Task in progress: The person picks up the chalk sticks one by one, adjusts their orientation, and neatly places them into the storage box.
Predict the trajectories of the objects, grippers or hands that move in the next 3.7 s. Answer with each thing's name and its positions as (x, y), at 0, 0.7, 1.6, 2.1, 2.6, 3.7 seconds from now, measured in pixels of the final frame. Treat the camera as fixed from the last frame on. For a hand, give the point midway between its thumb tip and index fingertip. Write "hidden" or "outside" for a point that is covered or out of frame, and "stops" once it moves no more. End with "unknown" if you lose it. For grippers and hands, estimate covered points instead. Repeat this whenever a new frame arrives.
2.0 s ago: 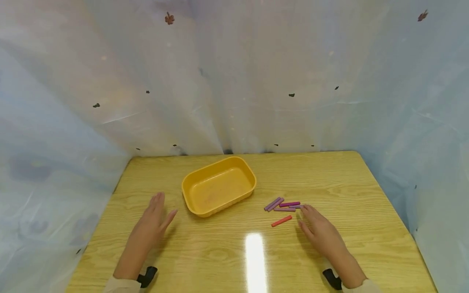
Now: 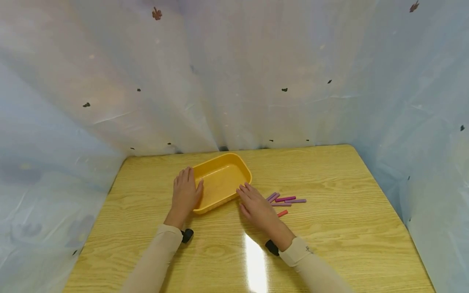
yellow plastic storage box: (216, 184) (219, 184) (218, 188) (221, 196) (222, 202) (223, 202)
left hand: (194, 175) (194, 174) (195, 177) (197, 182) (199, 187) (199, 186)
right hand: (236, 198) (235, 201) (233, 212) (233, 223) (234, 231) (235, 234)

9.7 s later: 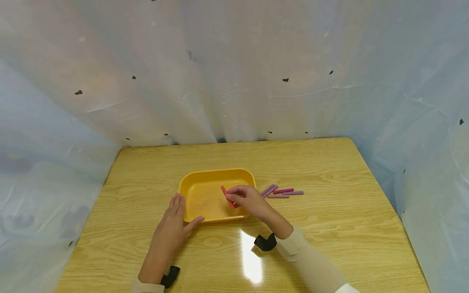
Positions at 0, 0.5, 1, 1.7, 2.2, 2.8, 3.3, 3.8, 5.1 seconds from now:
red chalk stick: (227, 197) (215, 198) (206, 197) (197, 197) (198, 198) (200, 197) (200, 198) (197, 200) (192, 202)
right hand: (223, 196) (210, 196) (200, 195) (193, 194) (194, 195) (195, 196) (195, 196) (194, 198) (195, 186)

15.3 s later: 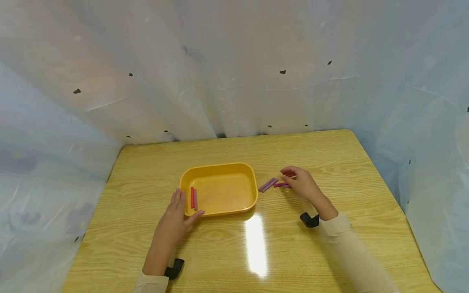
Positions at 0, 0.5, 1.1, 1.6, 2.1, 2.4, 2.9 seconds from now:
light purple chalk stick: hidden (292, 186) (292, 187) (292, 190) (291, 186) (287, 184) (277, 182)
right hand: (279, 175) (287, 187) (286, 190) (287, 190) (285, 186) (282, 182) (273, 179)

